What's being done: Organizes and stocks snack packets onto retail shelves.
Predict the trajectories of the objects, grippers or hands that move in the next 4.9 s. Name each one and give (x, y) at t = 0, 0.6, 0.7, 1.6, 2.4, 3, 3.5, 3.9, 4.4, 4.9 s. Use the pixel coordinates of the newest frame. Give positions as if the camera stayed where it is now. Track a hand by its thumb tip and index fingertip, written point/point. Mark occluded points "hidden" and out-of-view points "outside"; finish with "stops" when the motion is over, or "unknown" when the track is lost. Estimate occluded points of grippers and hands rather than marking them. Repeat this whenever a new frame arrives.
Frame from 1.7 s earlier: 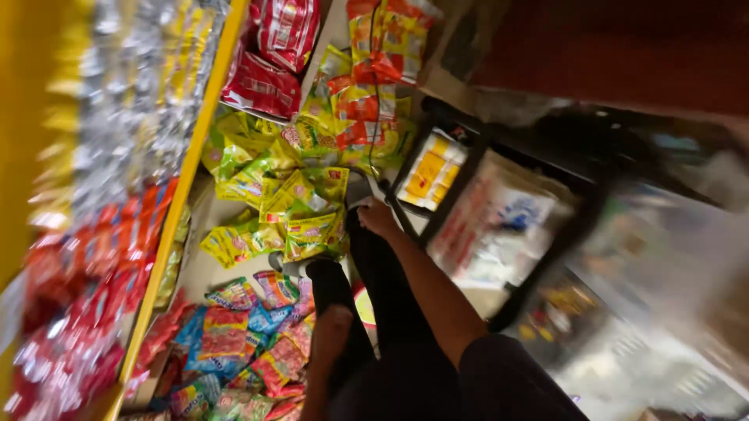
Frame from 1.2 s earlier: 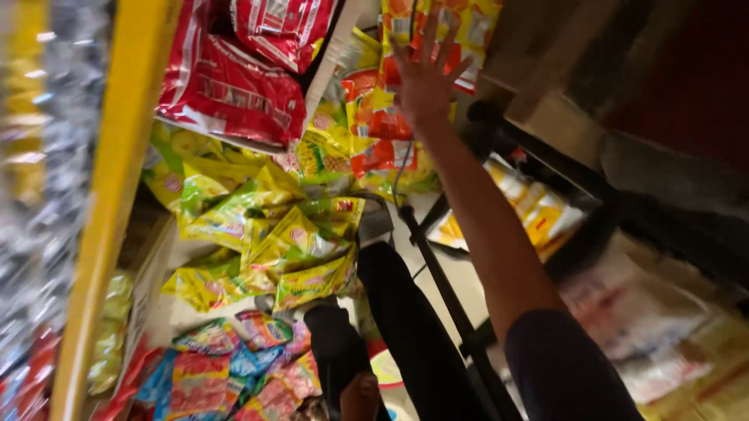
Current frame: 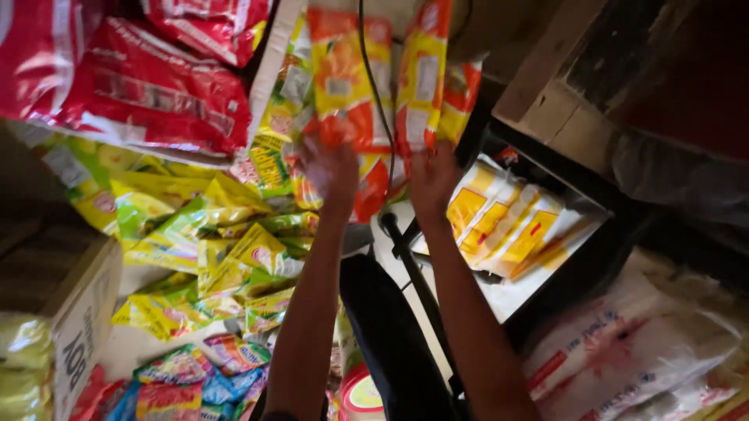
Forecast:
orange Sweet Dart candy packet: (357, 181) (288, 259) (280, 267) (316, 272) (352, 306) (279, 293) (224, 346) (210, 338) (260, 346) (229, 362)
orange Sweet Dart candy packet: (424, 80) (334, 227) (310, 234) (316, 263) stops
orange Sweet Dart candy packet: (349, 80) (284, 186) (260, 230) (278, 219) stops
orange Sweet Dart candy packet: (459, 99) (319, 171) (274, 173) (259, 186) stops
left hand: (345, 145)/(316, 131) (273, 254)/(259, 244) (261, 277)/(252, 272) (295, 291)/(286, 290) (323, 392)/(306, 359) outside outside outside outside outside
right hand: (421, 152)/(425, 146) (326, 282)/(330, 258) (307, 299)/(313, 265) (294, 336)/(304, 299) (351, 346)/(348, 328) outside/(244, 360) outside outside outside outside

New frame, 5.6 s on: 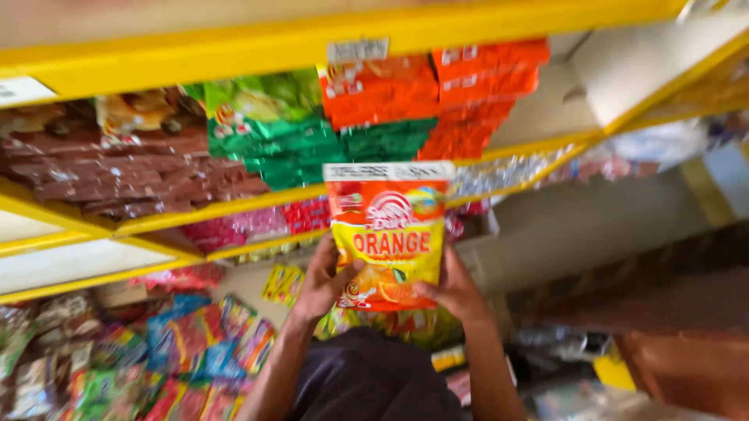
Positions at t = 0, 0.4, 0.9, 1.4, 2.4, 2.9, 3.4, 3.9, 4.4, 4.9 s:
orange Sweet Dart candy packet: (389, 237) (399, 141) (431, 87) (430, 83) (436, 107) stops
orange Sweet Dart candy packet: (467, 327) (467, 327) (467, 327) (467, 327) (467, 327) (467, 327) (467, 327) (467, 327) (468, 347) (452, 350)
left hand: (364, 262)/(355, 224) (368, 152)/(360, 123) (438, 129)/(412, 56) (418, 76)/(401, 43) (336, 345)/(336, 272) unknown
right hand: (423, 282)/(429, 232) (435, 197)/(454, 144) (470, 87)/(488, 55) (451, 67)/(467, 33) (447, 213)/(454, 189) (418, 372)/(425, 368) (403, 387)/(408, 381) (411, 407)/(412, 405) (436, 355)/(450, 359) (441, 374)/(443, 364)

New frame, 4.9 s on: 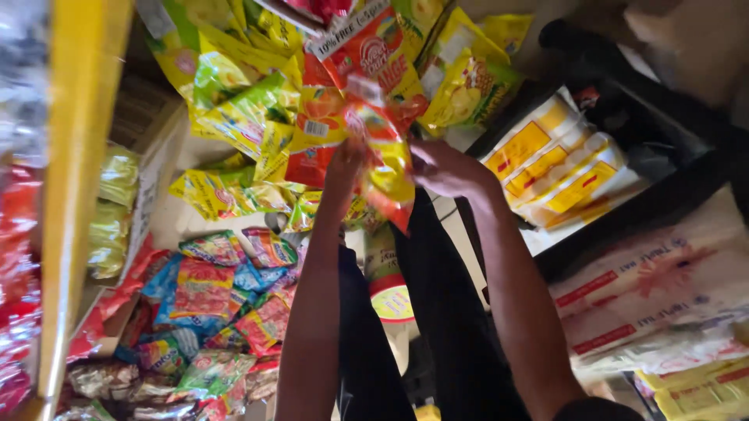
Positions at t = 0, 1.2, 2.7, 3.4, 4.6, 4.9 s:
orange Sweet Dart candy packet: (382, 154) (338, 303) hidden hidden hidden hidden
left hand: (357, 154)/(360, 149) (308, 326)/(298, 282) unknown
right hand: (410, 169)/(401, 147) (366, 370)/(352, 329) unknown

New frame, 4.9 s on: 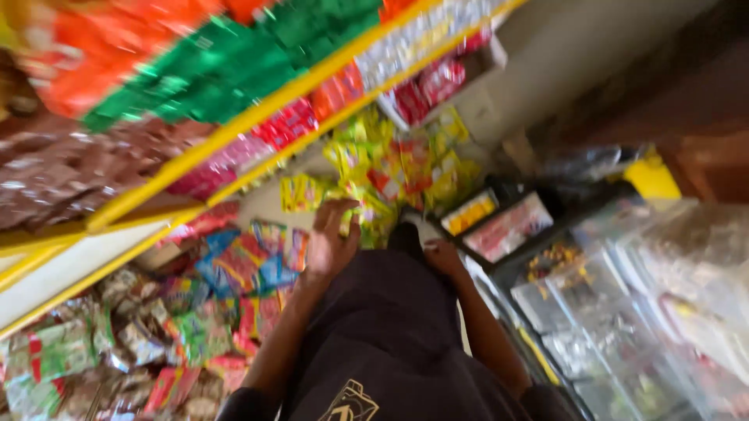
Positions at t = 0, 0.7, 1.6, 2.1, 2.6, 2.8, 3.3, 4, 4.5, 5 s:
orange Sweet Dart candy packet: (384, 175) (384, 175) (411, 183) (402, 209) (403, 200) (403, 211) (404, 215) (395, 246) (345, 215) outside
left hand: (354, 217)/(351, 204) (372, 271)/(370, 266) (387, 196)/(393, 204) (386, 218)/(390, 206) (390, 211)/(382, 185) (388, 224)/(389, 205) (389, 231)/(390, 221) (374, 248)/(383, 245) (324, 236)/(283, 201) outside
right hand: (426, 249)/(426, 243) (398, 231)/(391, 225) (423, 210)/(418, 208) (406, 215)/(419, 198) (403, 206)/(408, 199) (402, 215)/(405, 207) (414, 217)/(417, 210) (412, 242)/(406, 237) (385, 227)/(377, 222) (263, 215)/(219, 81)

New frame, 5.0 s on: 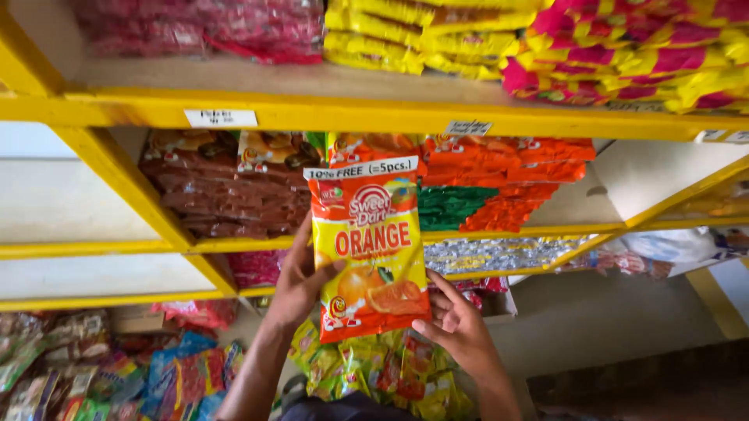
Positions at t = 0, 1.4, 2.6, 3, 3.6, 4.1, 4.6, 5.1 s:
orange Sweet Dart candy packet: (370, 248) (372, 162) (380, 157) (380, 157) hidden hidden hidden hidden
orange Sweet Dart candy packet: (415, 363) (415, 363) (415, 363) (415, 363) (415, 363) (433, 387) (400, 392) (386, 402)
left hand: (343, 264)/(322, 211) (332, 130)/(330, 119) (353, 230)/(340, 200) (379, 352)/(378, 330) outside outside (381, 400)/(382, 402) (366, 410)/(369, 404)
right hand: (416, 325)/(425, 273) (408, 201)/(418, 157) (414, 284)/(421, 258) (405, 398)/(409, 390) outside (398, 405)/(412, 395) (378, 407)/(396, 403) (396, 399)/(400, 396)

